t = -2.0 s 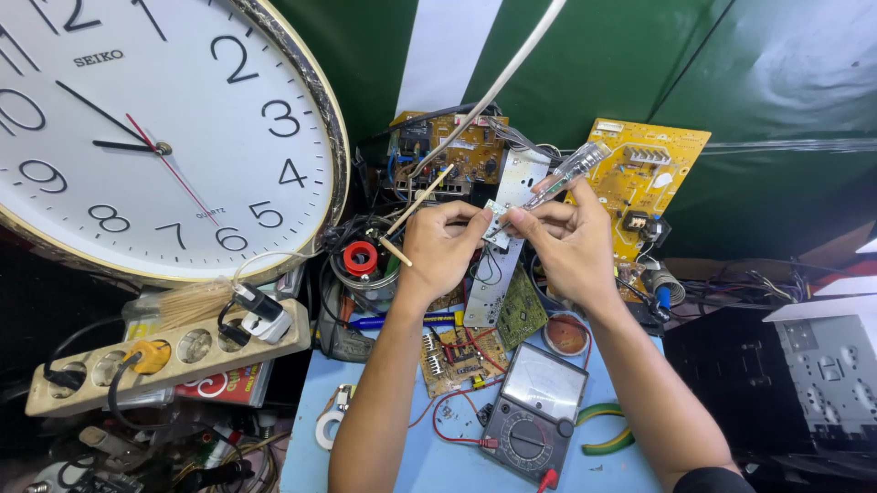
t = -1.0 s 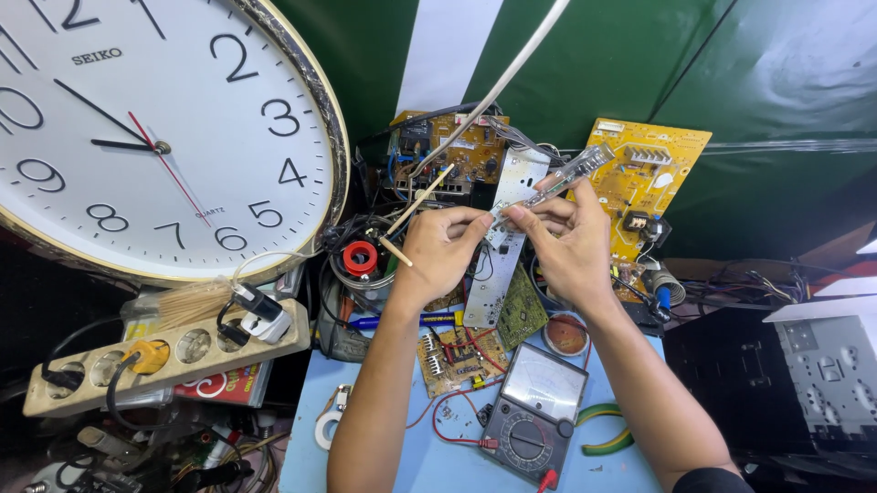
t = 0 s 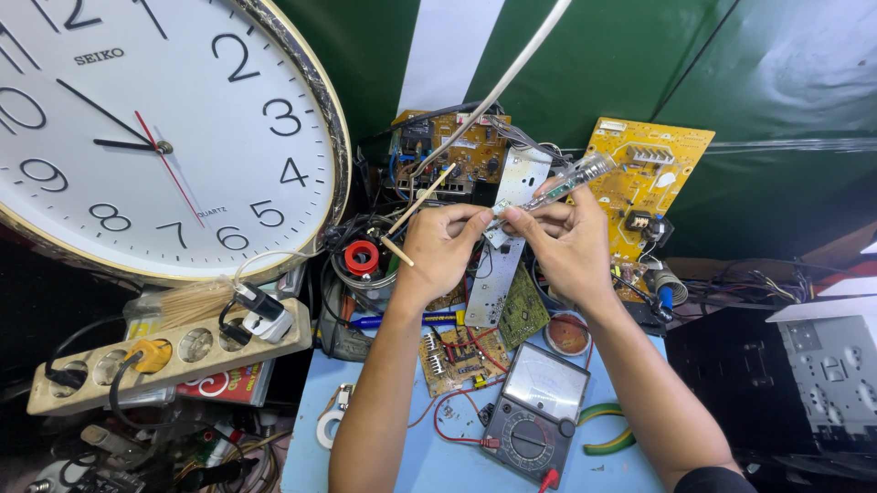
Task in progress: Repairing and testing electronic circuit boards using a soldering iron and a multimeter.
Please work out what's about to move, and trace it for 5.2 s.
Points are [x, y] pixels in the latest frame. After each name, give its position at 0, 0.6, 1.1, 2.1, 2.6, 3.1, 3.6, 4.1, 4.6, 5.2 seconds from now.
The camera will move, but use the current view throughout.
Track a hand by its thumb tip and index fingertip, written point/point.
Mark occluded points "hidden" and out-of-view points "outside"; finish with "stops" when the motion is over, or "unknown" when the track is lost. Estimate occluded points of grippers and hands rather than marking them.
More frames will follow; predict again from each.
clear-handled tester screwdriver: [569, 182] [592, 182] [579, 186] [584, 192] [584, 191] [580, 192] [578, 193] [573, 199] [571, 199] [584, 207]
right hand: [510, 212]/[535, 195] [532, 197]/[558, 184] [519, 210]/[541, 188] [516, 208]/[538, 195] stops

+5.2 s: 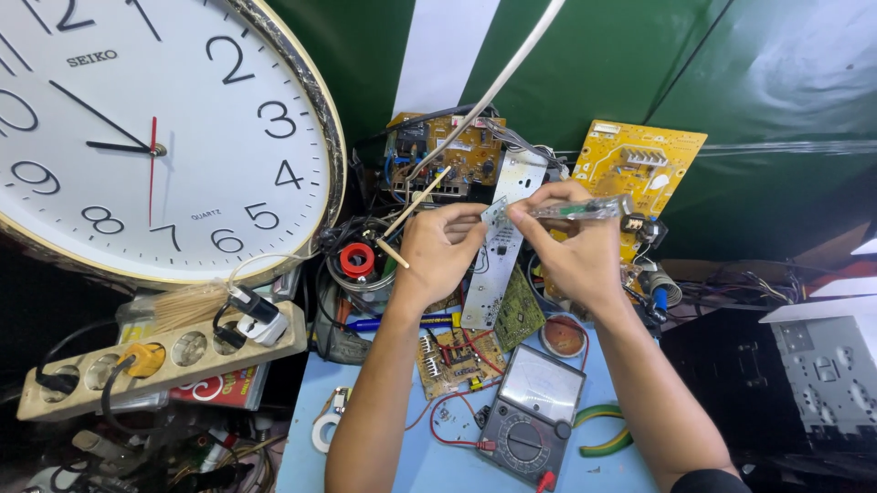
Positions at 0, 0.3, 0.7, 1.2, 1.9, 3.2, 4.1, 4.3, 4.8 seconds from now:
clear-handled tester screwdriver: [578, 210] [579, 174] [537, 194] [564, 168] [581, 193] [564, 179] [564, 172] [552, 174] [551, 174]
small green and white circuit board: [495, 214] [502, 233] [512, 223] [506, 209] [511, 212] [509, 222] stops
left hand: [487, 225]/[486, 207] [494, 238]/[512, 222] [500, 241]/[495, 193] [497, 235]/[495, 196] [502, 242]/[501, 203] [503, 250]/[510, 208] stops
right hand: [515, 211]/[533, 202] [535, 209]/[551, 201] [533, 217]/[539, 210] [567, 189]/[544, 210] [528, 204]/[539, 209] [515, 209]/[535, 198] [520, 204]/[527, 195] [512, 212]/[520, 195] [512, 212]/[523, 197]

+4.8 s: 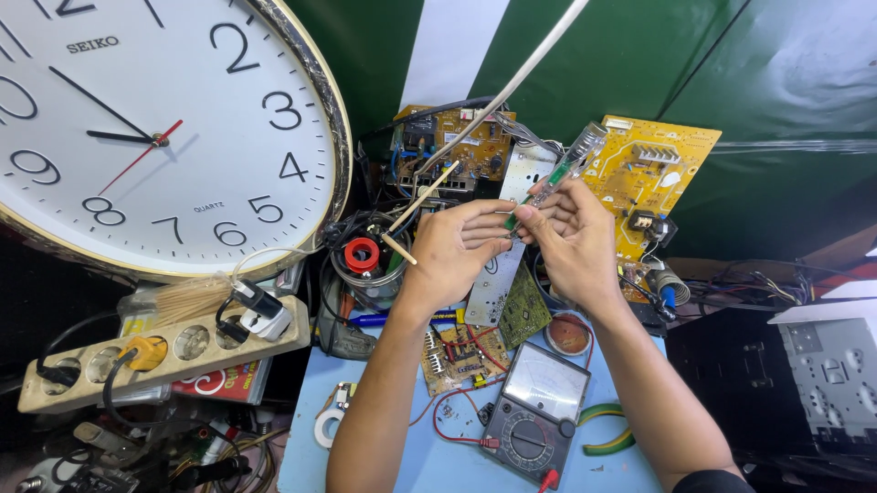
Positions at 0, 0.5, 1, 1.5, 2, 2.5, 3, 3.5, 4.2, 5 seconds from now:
clear-handled tester screwdriver: [563, 168] [558, 168] [568, 166] [611, 164] [574, 181] [580, 191] [634, 202] [615, 201] [606, 198] [565, 219]
small green and white circuit board: [513, 219] [512, 221] [520, 220] [514, 195] [487, 226] hidden hidden hidden hidden hidden
left hand: [508, 245]/[517, 205] [508, 240]/[515, 206] [512, 250]/[518, 205] [505, 224]/[497, 174] [510, 238]/[481, 209] [515, 224]/[497, 194] [513, 227]/[493, 188] [494, 287]/[496, 231] [472, 251]/[488, 238] [480, 275]/[490, 237]
right hand: [522, 208]/[533, 192] [519, 208]/[528, 191] [523, 204]/[550, 197] [555, 185]/[570, 176] [542, 203]/[552, 185] [547, 200]/[556, 193] [593, 173]/[601, 171] [583, 180]/[584, 168] [575, 175]/[578, 162] [530, 211]/[531, 200]

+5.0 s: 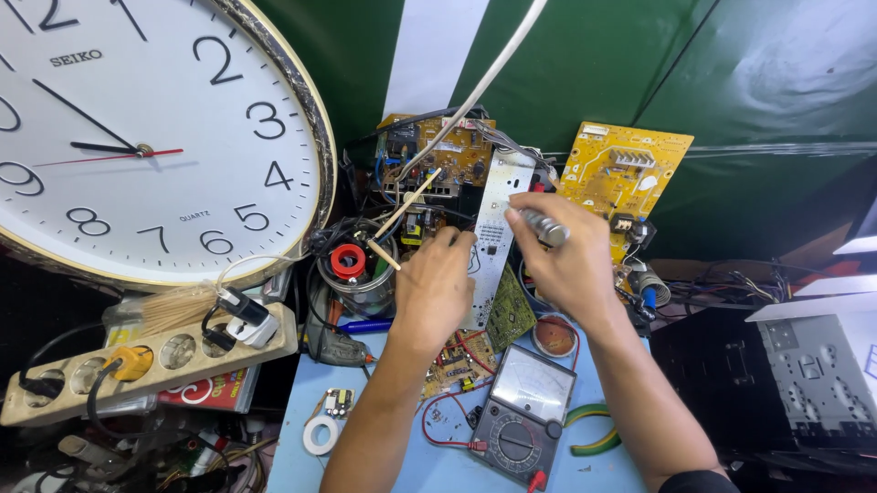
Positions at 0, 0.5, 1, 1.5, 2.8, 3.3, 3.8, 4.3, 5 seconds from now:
clear-handled tester screwdriver: [540, 223] [559, 221] [562, 219] [538, 210] [525, 181] [478, 149] [487, 127] [528, 139] [589, 192]
yellow power circuit board with black cord: [437, 151] [437, 151] [437, 151] [437, 151] [437, 151] [435, 151] [429, 139] [435, 123] [485, 126]
left hand: [463, 280]/[472, 242] [485, 284]/[481, 237] [497, 262]/[485, 226] [494, 264]/[484, 225] [485, 254]/[473, 218] [488, 264]/[478, 226] [487, 242]/[473, 212] [475, 280]/[468, 244] [485, 267]/[473, 250]
right hand: [507, 216]/[508, 206] [533, 191]/[531, 172] [534, 188]/[532, 173] [493, 187]/[506, 182] [481, 148]/[487, 145] [468, 150]/[476, 116] [454, 107]/[464, 99] [482, 98]/[489, 82] [543, 118]/[555, 93]

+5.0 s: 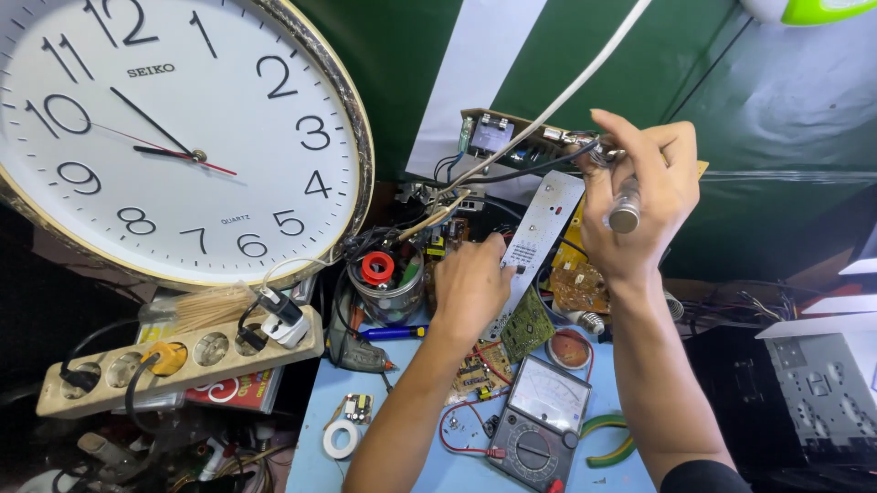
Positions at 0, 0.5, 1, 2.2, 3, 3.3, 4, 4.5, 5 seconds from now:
clear-handled tester screwdriver: [625, 203] [595, 183] [608, 231] [624, 265] [647, 267] [651, 272] [604, 246] [639, 228] [636, 221]
yellow power circuit board with black cord: [525, 142] [495, 116] [517, 154] [540, 168] [555, 158] [556, 153] [555, 162] [565, 160] [553, 160]
long white circuit board: [528, 253] [522, 255] [552, 273] stops
long wooden stick with yellowish tip: [433, 219] [433, 219] hidden hidden hidden hidden hidden hidden [464, 205]
short wooden stick: [421, 226] hidden hidden hidden hidden hidden hidden hidden [462, 201]
left hand: [511, 275]/[498, 259] [520, 266]/[505, 236] [492, 214]/[477, 182] [472, 177]/[479, 155] [472, 163]/[478, 148] [467, 139]/[477, 130] [489, 169]/[481, 114] [491, 216]/[463, 158] [472, 209]/[472, 177]
right hand: [582, 136]/[596, 114] [552, 113]/[556, 92] [561, 168]/[576, 147] [580, 201]/[604, 185] [609, 199]/[635, 188] [607, 193]/[639, 182] [596, 193]/[588, 192] [603, 185]/[584, 209] [593, 185]/[576, 195]

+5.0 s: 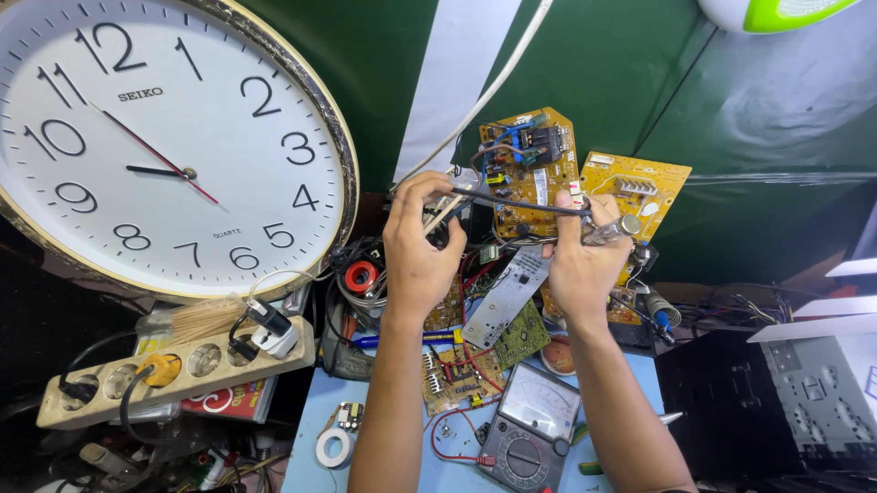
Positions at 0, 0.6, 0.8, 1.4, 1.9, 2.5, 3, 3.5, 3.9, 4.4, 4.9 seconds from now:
clear-handled tester screwdriver: [611, 230] [613, 232] [610, 232] [590, 248] [608, 242] [644, 243] [672, 253] [649, 248] [674, 268] [647, 273] [536, 271]
yellow power circuit board with black cord: [529, 171] [542, 166] [539, 165] [526, 171] [535, 169] [583, 154] [610, 148] [577, 154] [581, 169] [537, 255] [494, 312]
long wooden stick with yellowish tip: [441, 216] [454, 221] [454, 223] [453, 225] [453, 229] [456, 246] [446, 355] stops
short wooden stick: [434, 214] [429, 229] [427, 234] [423, 237] [422, 243] [428, 237] hidden hidden hidden [431, 234] [431, 234]
left hand: [450, 220]/[447, 189] [470, 223]/[441, 214] [456, 229]/[451, 218] [447, 231]/[437, 222] [456, 235]/[440, 216] [464, 241]/[448, 203] [448, 235]/[442, 196] [445, 208]/[431, 187] [436, 199]/[429, 176] [417, 297]/[386, 220] [424, 297]/[433, 262]
right hand: [568, 195]/[553, 205] [580, 191]/[564, 199] [575, 192]/[560, 195] [558, 200]/[557, 193] [569, 199]/[564, 191] [607, 191]/[595, 193] [641, 193]/[617, 213] [611, 196]/[590, 218] [626, 206]/[600, 229] [568, 252]/[566, 265] [509, 278]/[526, 298]

